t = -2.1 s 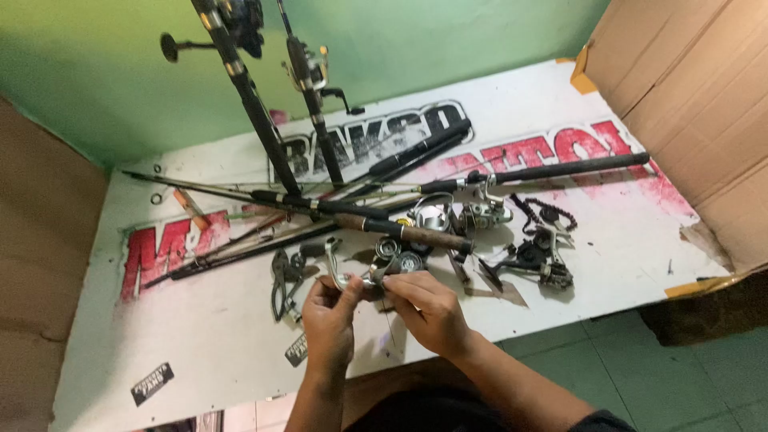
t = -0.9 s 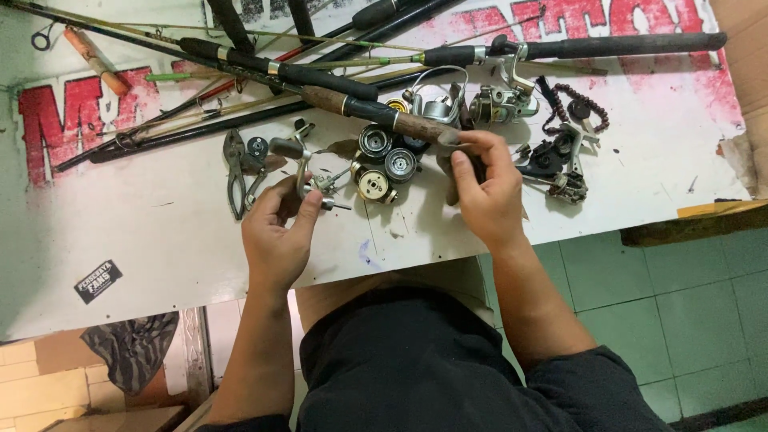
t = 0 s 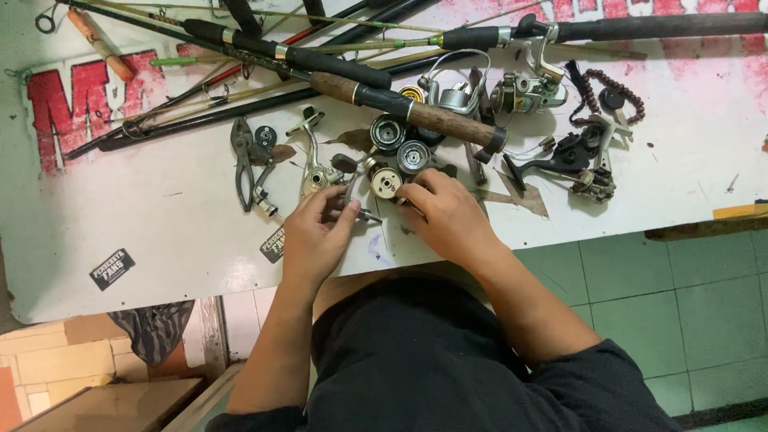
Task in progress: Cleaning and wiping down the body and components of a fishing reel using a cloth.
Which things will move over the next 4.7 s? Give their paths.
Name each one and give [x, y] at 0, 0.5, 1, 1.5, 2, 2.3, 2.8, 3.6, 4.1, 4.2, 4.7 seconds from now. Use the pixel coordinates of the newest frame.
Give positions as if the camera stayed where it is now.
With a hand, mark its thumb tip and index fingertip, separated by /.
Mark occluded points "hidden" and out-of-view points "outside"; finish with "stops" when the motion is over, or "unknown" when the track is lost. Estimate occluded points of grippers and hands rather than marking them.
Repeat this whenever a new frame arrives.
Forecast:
gray-brown cleaning cloth: [414, 211] [406, 220] [453, 224] [449, 231] [462, 214] [472, 204] [526, 168] [451, 187] [406, 223] [402, 232] [406, 230]
silver reel crank handle: [350, 192] [357, 199] [366, 218] [366, 218] [366, 218] [366, 218] [366, 218] [366, 218] [366, 218] [366, 218] hidden
silver-gold fishing reel body: [317, 174] [317, 174] [339, 204] [331, 219] [325, 235] [322, 240] [340, 256] [330, 309] [345, 329] [340, 334] [347, 341]
left hand: [358, 205]/[347, 191] [366, 208]/[352, 198] [357, 226]/[340, 192] [348, 227]/[330, 202] [337, 214]/[319, 200] [341, 224]/[306, 199] [348, 234]/[296, 213] [363, 255]/[342, 221] [374, 260]/[364, 235] stops
right hand: [405, 208]/[400, 195] [396, 215]/[389, 201] [453, 207]/[453, 189] [455, 212]/[455, 191] [476, 206]/[488, 185] [502, 185]/[507, 173] [561, 175]/[594, 124] [488, 181]/[483, 155] [404, 253]/[399, 259] [405, 260]/[396, 265] [397, 258]/[394, 264]

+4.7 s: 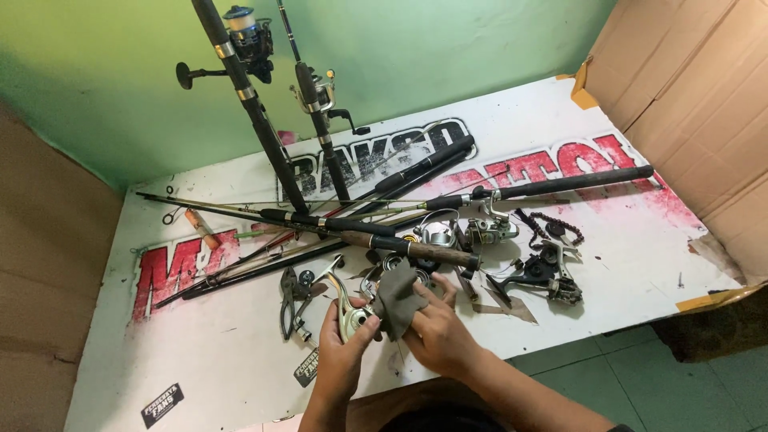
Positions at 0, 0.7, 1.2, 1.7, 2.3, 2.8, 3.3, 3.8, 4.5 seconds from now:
gray-brown cleaning cloth: [398, 298] [404, 288] [400, 287] [401, 288] [406, 278] [406, 277] [408, 274] [419, 272] [416, 291]
silver-gold fishing reel body: [355, 320] [355, 311] [353, 309] [352, 310] [354, 308] [355, 309] [356, 309] [364, 311] [378, 316]
left hand: [373, 322]/[366, 307] [370, 313]/[364, 297] [371, 310]/[364, 294] [370, 310]/[364, 295] [370, 309]/[363, 293] [371, 309]/[364, 293] [372, 309]/[364, 293] [380, 318]/[372, 295] [400, 325]/[390, 299]
right hand: [393, 321]/[391, 326] [398, 317]/[396, 313] [395, 318]/[392, 317] [395, 319]/[384, 297] [402, 308]/[392, 288] [399, 311]/[389, 284] [402, 306]/[391, 273] [437, 286]/[429, 278] [417, 291]/[413, 284]

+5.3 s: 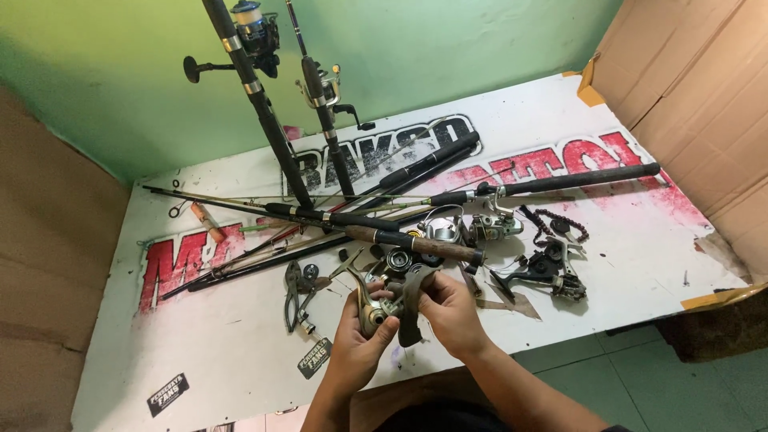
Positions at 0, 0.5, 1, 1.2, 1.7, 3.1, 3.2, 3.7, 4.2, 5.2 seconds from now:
gray-brown cleaning cloth: [412, 300] [415, 299] [394, 302] [394, 302] [405, 296] [405, 295] [406, 295] [405, 295] [396, 297] [397, 294]
silver-gold fishing reel body: [374, 314] [361, 314] [355, 311] [356, 311] [358, 303] stops
left hand: [395, 320]/[381, 285] [380, 317]/[367, 303] [371, 311]/[359, 298] [372, 312]/[362, 298] [370, 303]/[365, 287] [376, 308]/[372, 295] [376, 308]/[369, 297] [375, 308]/[370, 295] stops
right hand: [413, 294]/[406, 287] [419, 291]/[415, 286] [394, 318]/[376, 303] [395, 317]/[378, 306] [395, 318]/[391, 314] [402, 319]/[402, 321] [403, 315]/[401, 308] [400, 314]/[397, 311] stops

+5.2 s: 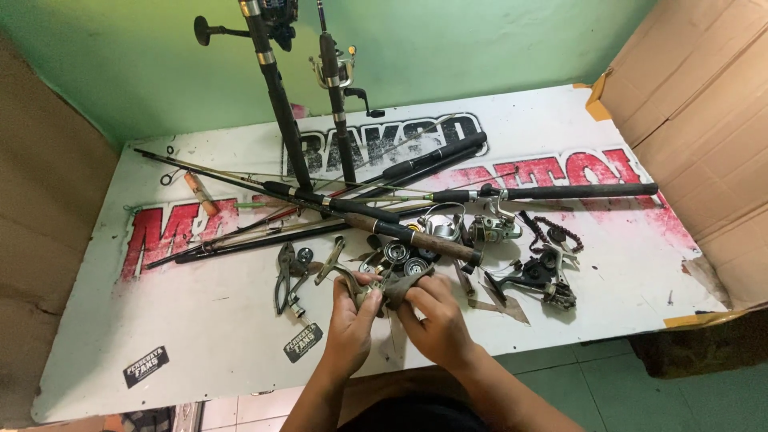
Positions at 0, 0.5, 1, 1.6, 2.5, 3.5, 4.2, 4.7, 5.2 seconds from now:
gray-brown cleaning cloth: [401, 288] [402, 287] [401, 284] [396, 278] [400, 287] [404, 282] [413, 277] [412, 287] [411, 289]
silver-gold fishing reel body: [362, 292] [363, 291] [363, 291] [362, 290] [362, 291] [365, 291] [371, 288] [383, 289] [380, 290]
left hand: [375, 296]/[369, 282] [374, 296]/[370, 281] [377, 296]/[372, 283] [372, 296]/[369, 280] [371, 293]/[366, 278] [373, 295]/[369, 281] [379, 292]/[374, 276] [393, 294]/[394, 266] [389, 295]/[393, 272]
right hand: [398, 304]/[397, 302] [399, 305]/[395, 302] [397, 303]/[395, 300] [393, 306]/[386, 292] [396, 303]/[396, 301] [401, 298]/[398, 295] [420, 278]/[418, 257] [422, 266]/[416, 261] [421, 269]/[415, 267]

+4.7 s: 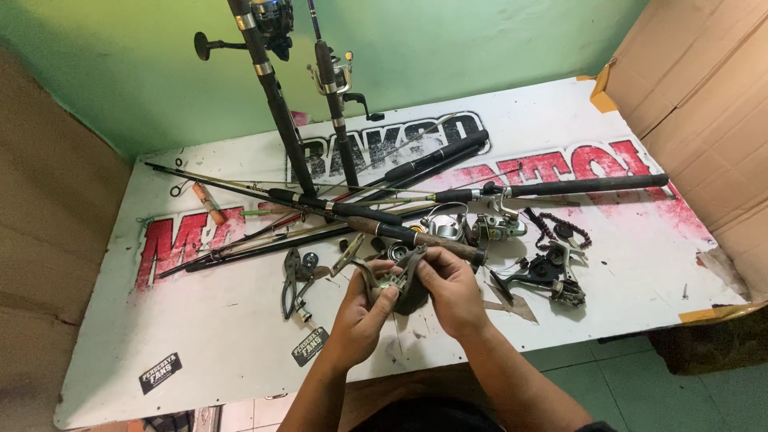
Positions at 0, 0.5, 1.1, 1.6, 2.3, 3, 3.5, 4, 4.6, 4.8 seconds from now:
silver-gold fishing reel body: [382, 289] [379, 290] [376, 278] [380, 278] [385, 279] [379, 279] [372, 288] [366, 294] [358, 293] [358, 292]
left hand: [392, 294]/[393, 266] [389, 295]/[391, 272] [380, 290]/[378, 249] [389, 295]/[378, 260] [394, 300]/[383, 261] [387, 295]/[375, 262] [365, 279]/[368, 272] [387, 290]/[382, 291] [376, 285]/[375, 290] [379, 285]/[377, 291]
right hand: [421, 264]/[414, 260] [420, 268]/[414, 266] [399, 291]/[401, 274] [398, 304]/[397, 290] [411, 293]/[406, 272] [466, 246]/[426, 238] [416, 280]/[407, 260] [396, 291]/[394, 274] [430, 275]/[414, 275] [440, 279]/[429, 278]

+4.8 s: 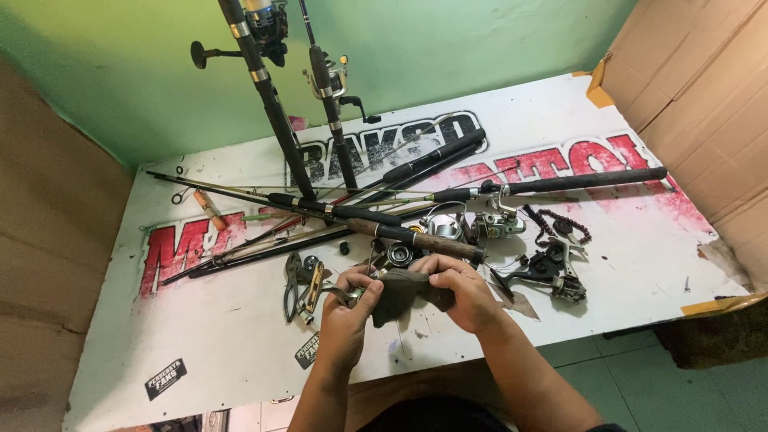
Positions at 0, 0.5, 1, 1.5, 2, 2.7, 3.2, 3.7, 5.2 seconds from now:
gray-brown cleaning cloth: [402, 294] [403, 312] [407, 310] [410, 312] [404, 319] [415, 280] [414, 281] [416, 284] [418, 294]
silver-gold fishing reel body: [356, 294] [355, 294] [355, 294] [356, 295] [361, 294] [363, 283] [379, 286] stops
left hand: [376, 287]/[375, 292] [377, 285]/[376, 292] [377, 287]/[375, 291] [379, 288]/[378, 293] [386, 288]/[383, 294] [365, 279]/[353, 255] [393, 295]/[386, 267] [390, 301]/[376, 267] [386, 306]/[379, 265]
right hand: [437, 279]/[426, 278] [411, 314]/[393, 291] [418, 304]/[403, 282] [409, 286]/[385, 280] [397, 306]/[385, 301] [410, 289]/[404, 271] [408, 296]/[404, 277] [402, 300]/[401, 287] [396, 308]/[398, 294]

